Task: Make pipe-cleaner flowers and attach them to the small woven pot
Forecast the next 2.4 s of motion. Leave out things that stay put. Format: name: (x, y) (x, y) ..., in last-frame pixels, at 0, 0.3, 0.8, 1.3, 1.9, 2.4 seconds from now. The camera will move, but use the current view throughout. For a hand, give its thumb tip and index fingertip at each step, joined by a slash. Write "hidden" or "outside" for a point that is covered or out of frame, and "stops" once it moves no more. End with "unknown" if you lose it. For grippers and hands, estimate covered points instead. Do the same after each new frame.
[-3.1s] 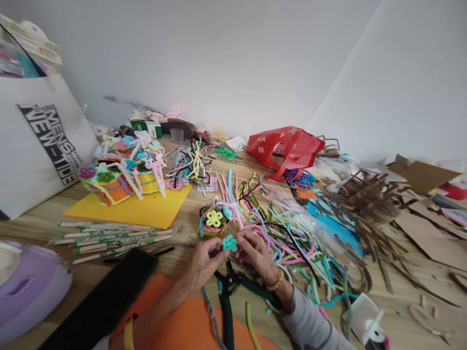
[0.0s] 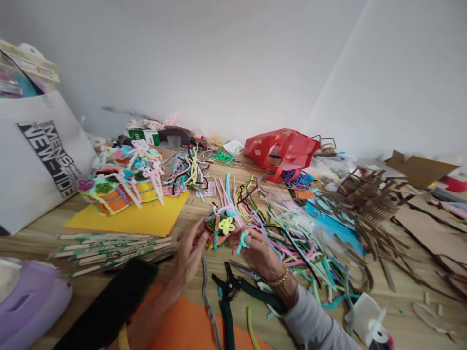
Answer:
teal pipe-cleaner flower: (243, 240) (243, 239) (245, 236) (247, 233) stops
right hand: (245, 239)/(241, 238) (246, 238)/(243, 238) (248, 234)/(245, 234) (250, 233)/(248, 232) stops

